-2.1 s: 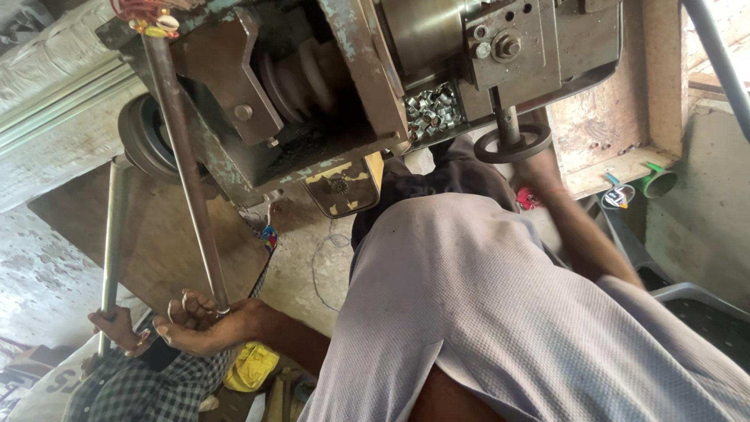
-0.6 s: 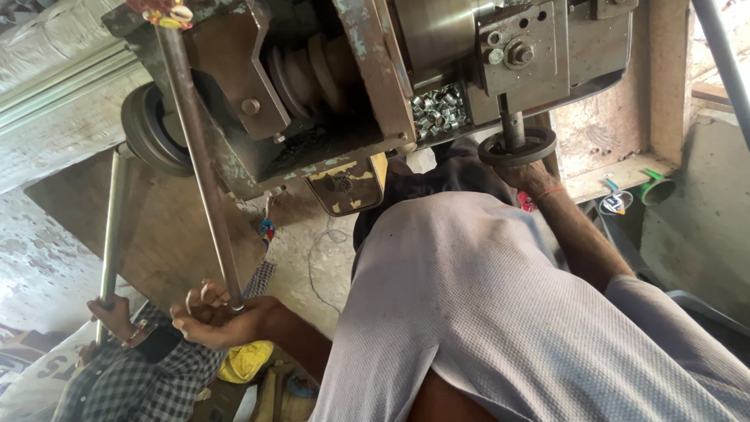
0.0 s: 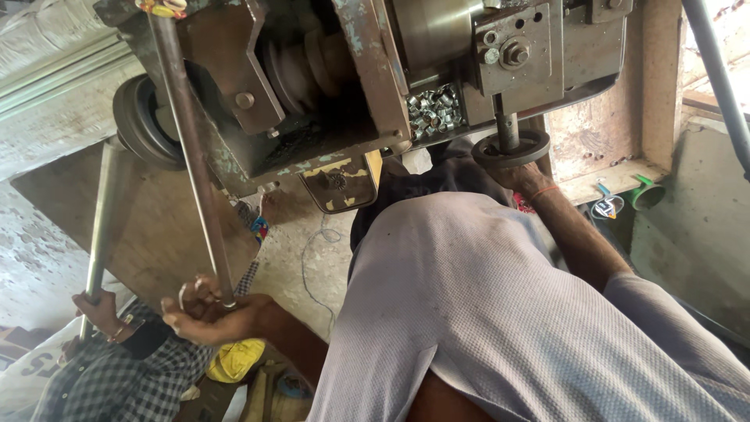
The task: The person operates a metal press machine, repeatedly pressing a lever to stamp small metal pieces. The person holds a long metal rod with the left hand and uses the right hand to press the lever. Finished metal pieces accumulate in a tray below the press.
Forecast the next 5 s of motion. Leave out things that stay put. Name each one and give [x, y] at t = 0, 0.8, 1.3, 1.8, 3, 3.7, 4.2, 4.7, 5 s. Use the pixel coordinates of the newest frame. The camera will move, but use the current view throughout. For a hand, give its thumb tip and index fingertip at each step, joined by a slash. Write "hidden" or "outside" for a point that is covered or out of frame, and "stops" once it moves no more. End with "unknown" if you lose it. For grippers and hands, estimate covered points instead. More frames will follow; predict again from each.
left hand: [170, 321]/[168, 295] [158, 334]/[156, 311] [158, 328]/[151, 305] [155, 324]/[153, 304] [160, 328]/[159, 298] [154, 327]/[154, 307] [152, 329]/[152, 303] [155, 327]/[156, 304] [162, 329]/[160, 302]
right hand: [482, 159]/[481, 156] [470, 167]/[480, 168] [497, 158]/[504, 149] [556, 138]/[522, 150] [529, 152]/[528, 150] [483, 173]/[488, 179] [502, 160]/[497, 177] [576, 133]/[540, 167] [529, 154]/[518, 173]

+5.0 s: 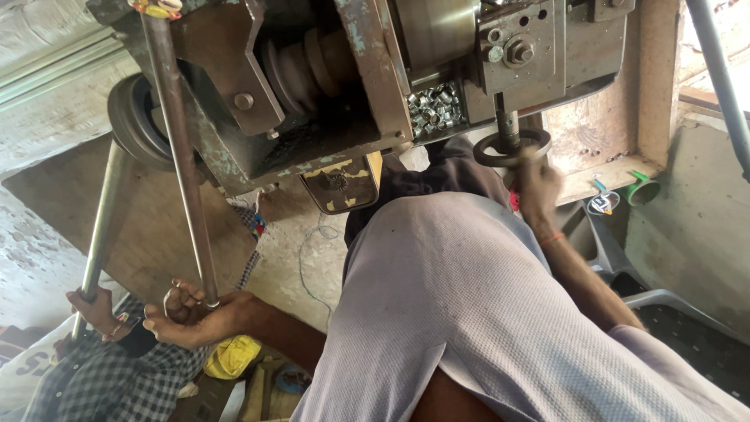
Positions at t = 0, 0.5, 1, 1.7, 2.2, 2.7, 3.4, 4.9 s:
left hand: [154, 329]/[151, 302] [149, 332]/[151, 300] [142, 331]/[145, 307] [140, 327]/[139, 300] [145, 327]/[142, 304] [152, 331]/[137, 311] [170, 318]/[148, 317] [154, 328]/[150, 303]
right hand: [524, 152]/[512, 170] [503, 174]/[498, 174] [481, 169]/[481, 160] [564, 136]/[530, 137] [558, 139]/[528, 160] [527, 154]/[514, 157] [509, 162]/[504, 149] [527, 156]/[518, 152]

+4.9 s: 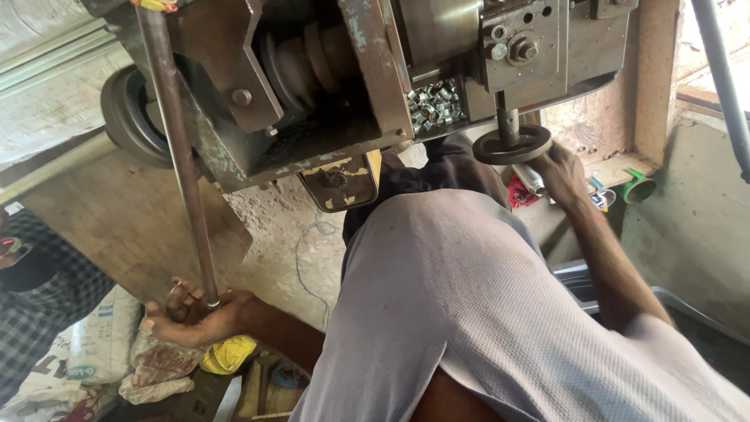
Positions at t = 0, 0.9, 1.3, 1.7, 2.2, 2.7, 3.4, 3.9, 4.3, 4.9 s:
left hand: [155, 325]/[151, 300] [156, 324]/[152, 301] [158, 323]/[143, 310] [159, 326]/[147, 302] [159, 325]/[144, 306] [173, 325]/[174, 295] [148, 324]/[148, 297] [149, 326]/[149, 299] [150, 322]/[151, 296] [160, 326]/[157, 295]
right hand: [529, 155]/[520, 151] [519, 156]/[522, 143] [560, 140]/[527, 146] [580, 129]/[535, 153] [513, 153]/[514, 149] [506, 149]/[493, 143] [500, 159]/[491, 170] [570, 133]/[529, 146] [503, 153]/[494, 165] [489, 164]/[483, 162]

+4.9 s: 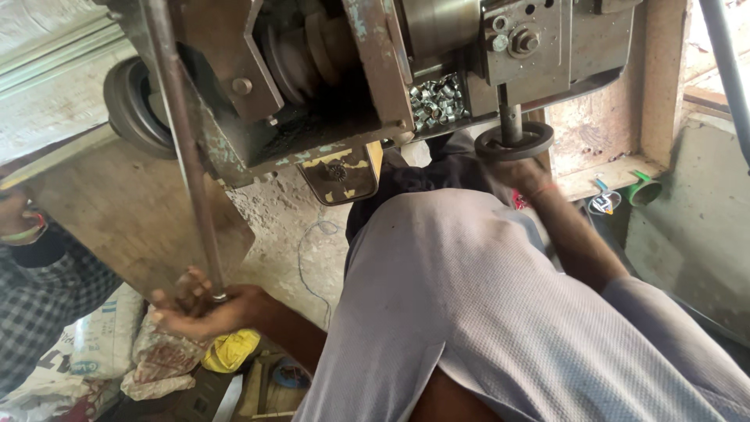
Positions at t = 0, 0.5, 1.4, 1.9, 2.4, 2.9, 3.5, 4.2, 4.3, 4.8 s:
left hand: [162, 322]/[159, 291] [142, 320]/[146, 294] [148, 317]/[151, 291] [151, 320]/[152, 296] [152, 318]/[150, 294] [169, 325]/[157, 301] [147, 316]/[151, 291] [154, 319]/[156, 293] stops
right hand: [491, 162]/[486, 160] [511, 158]/[506, 153] [575, 129]/[536, 152] [579, 119]/[544, 155] [475, 157]/[479, 160] [499, 153]/[487, 149] [523, 144]/[528, 140] [583, 120]/[537, 137] [569, 132]/[534, 155] [538, 149]/[529, 143]

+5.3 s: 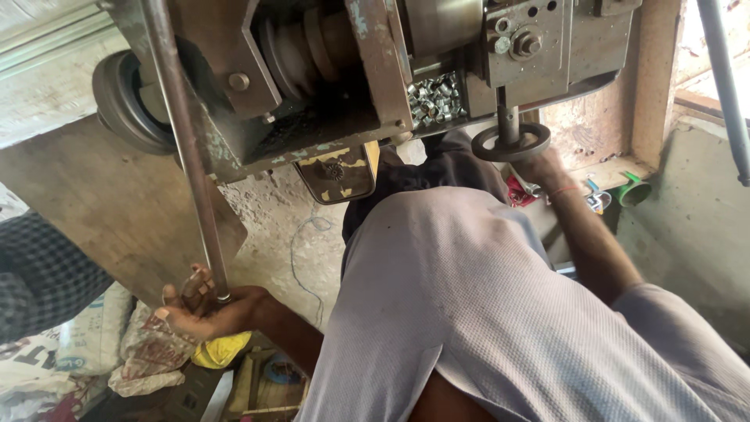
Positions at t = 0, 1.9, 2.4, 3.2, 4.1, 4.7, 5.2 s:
long steel lever with red thread tied on: [187, 145] [225, 167] [223, 164] [211, 161] [207, 157] [199, 158] [200, 161]
round metal handwheel with crank handle: [511, 141] [490, 319] stops
left hand: [163, 316]/[167, 286] [259, 251]/[234, 235] [261, 248]/[237, 231] [260, 250]/[239, 236] [262, 256]/[241, 243] stops

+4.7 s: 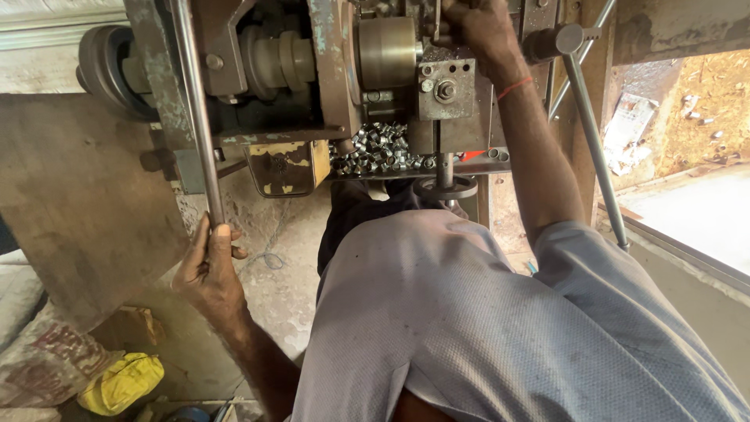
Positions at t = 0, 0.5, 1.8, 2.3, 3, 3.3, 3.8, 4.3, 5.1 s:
long steel lever with red thread tied on: [198, 113] [198, 115] [128, 187] [127, 378] [127, 378] [127, 378] [127, 378] [127, 378] [182, 124]
gray steel lever with round hub: [595, 147] [595, 147] [535, 132] [373, 145] [323, 242] [344, 227] [425, 203] [580, 156] [580, 156]
left hand: [221, 228]/[204, 212] [221, 226]/[204, 210] [186, 295]/[170, 290] [300, 236]/[332, 202] [581, 338]/[626, 313] [603, 337]/[631, 305] [547, 285]/[626, 166] [298, 202]/[289, 191] [75, 273]/[104, 253]
right hand: [445, 2]/[441, 13] [434, 17]/[426, 21] [497, 103]/[515, 91] [418, 169]/[439, 168] [392, 227]/[404, 219] [392, 237]/[399, 229] [485, 194]/[496, 186] [482, 220]/[490, 230] [432, 209]/[428, 210]

